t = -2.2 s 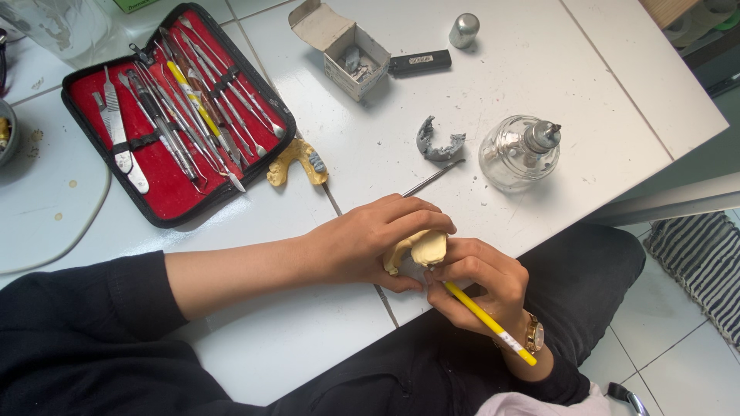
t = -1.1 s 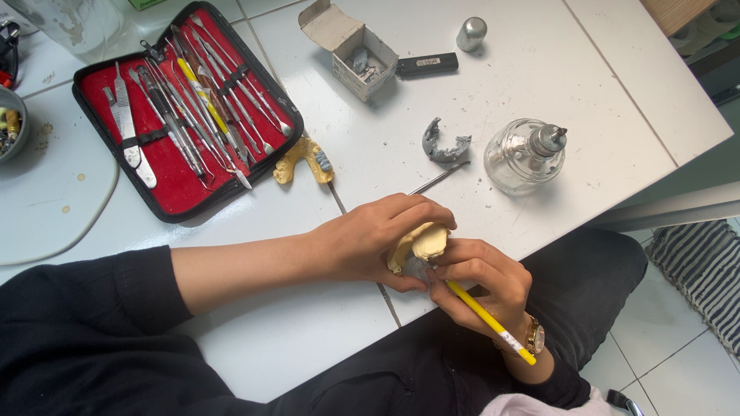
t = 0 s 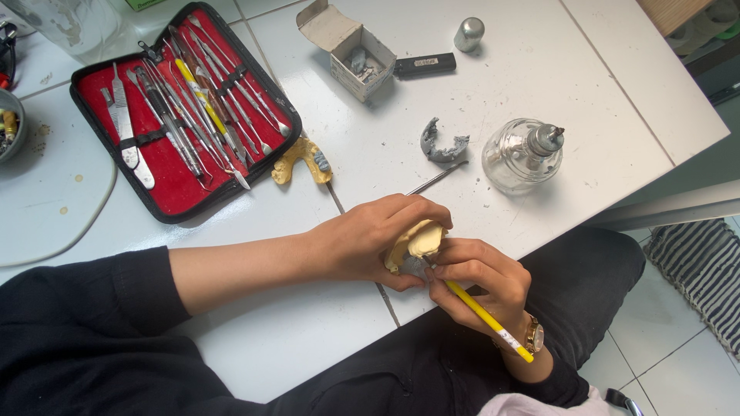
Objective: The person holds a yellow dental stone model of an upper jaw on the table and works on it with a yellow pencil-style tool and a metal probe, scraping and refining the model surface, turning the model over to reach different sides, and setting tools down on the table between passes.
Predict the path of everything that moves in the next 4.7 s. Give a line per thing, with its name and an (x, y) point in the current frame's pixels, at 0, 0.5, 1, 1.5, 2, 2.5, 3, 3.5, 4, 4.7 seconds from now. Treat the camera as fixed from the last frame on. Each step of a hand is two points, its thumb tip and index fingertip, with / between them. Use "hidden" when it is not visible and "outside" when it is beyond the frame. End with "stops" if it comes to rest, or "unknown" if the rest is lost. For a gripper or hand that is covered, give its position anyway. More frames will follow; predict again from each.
left hand: (415, 286)/(447, 222) (414, 287)/(447, 223) (416, 284)/(454, 231) (417, 284)/(455, 233) (413, 287)/(450, 229) (417, 285)/(458, 234) (416, 286)/(455, 236) (415, 288)/(450, 225) (416, 289)/(455, 231) (417, 290)/(456, 235)

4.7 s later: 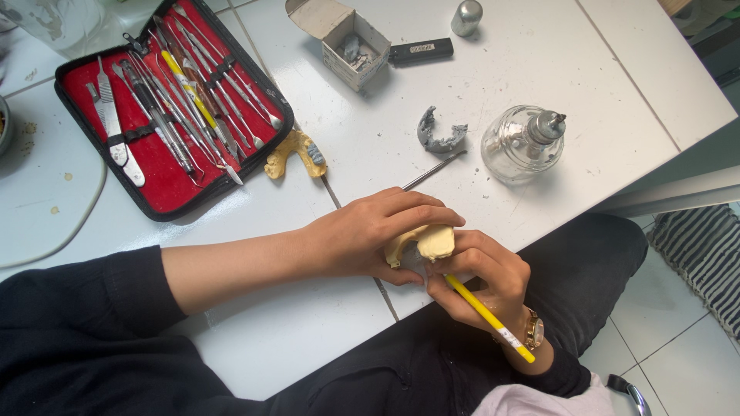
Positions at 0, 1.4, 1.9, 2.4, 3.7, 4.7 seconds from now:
yellow upper-jaw dental stone model: (423, 244) (422, 241) (424, 241) (424, 241) (414, 236) (414, 231)
left hand: (416, 282)/(455, 224) (416, 281)/(454, 222) (416, 281)/(455, 223) (415, 280)/(456, 222) (415, 285)/(444, 213) (421, 288)/(441, 203)

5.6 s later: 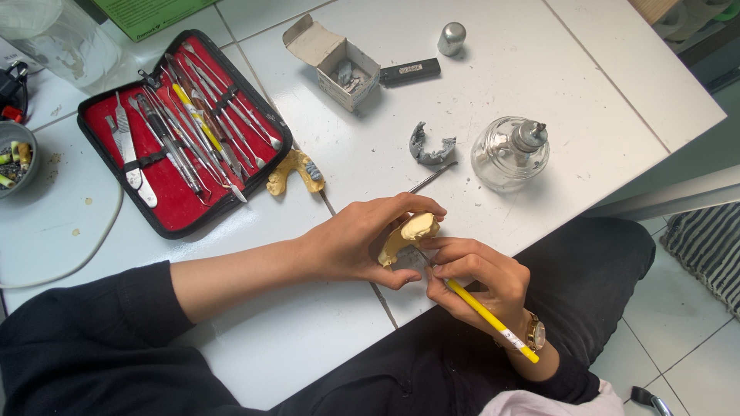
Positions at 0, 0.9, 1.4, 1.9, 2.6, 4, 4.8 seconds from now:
yellow pencil-style carving tool: (476, 305) (480, 303) (477, 302) (483, 305) (480, 308) (467, 303) (457, 308)

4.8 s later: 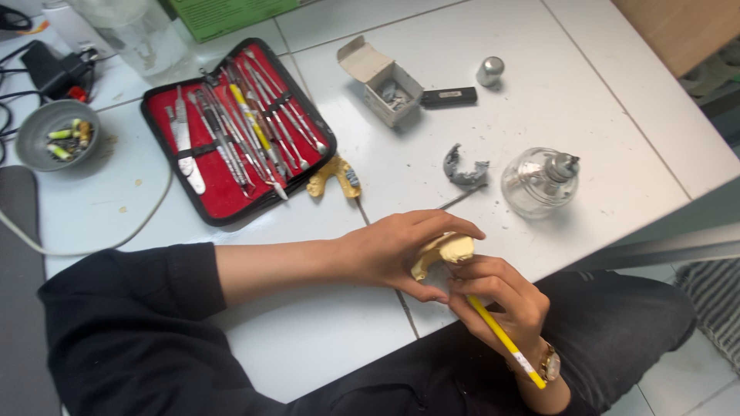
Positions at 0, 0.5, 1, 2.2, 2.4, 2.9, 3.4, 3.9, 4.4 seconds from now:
yellow upper-jaw dental stone model: (444, 252) (443, 247) (389, 141) (410, 200) (423, 220) (436, 257) stops
yellow pencil-style carving tool: (495, 327) (491, 324) (593, 297) (453, 193) stops
double-ended metal probe: (452, 212) (452, 212) (452, 212) (459, 240) (491, 251) (577, 283) (536, 312) stops
left hand: (439, 301)/(479, 234) (440, 299)/(476, 228) (379, 185)/(391, 107) (437, 266)/(412, 161) (451, 282)/(427, 183) (442, 318)/(458, 233) (442, 315)/(462, 243) stops
right hand: (448, 288)/(461, 284) (449, 279)/(462, 278) (499, 274)/(495, 252) (449, 255)/(450, 243) (535, 245)/(558, 246) (540, 291)/(522, 282) (476, 281)/(499, 279) stops

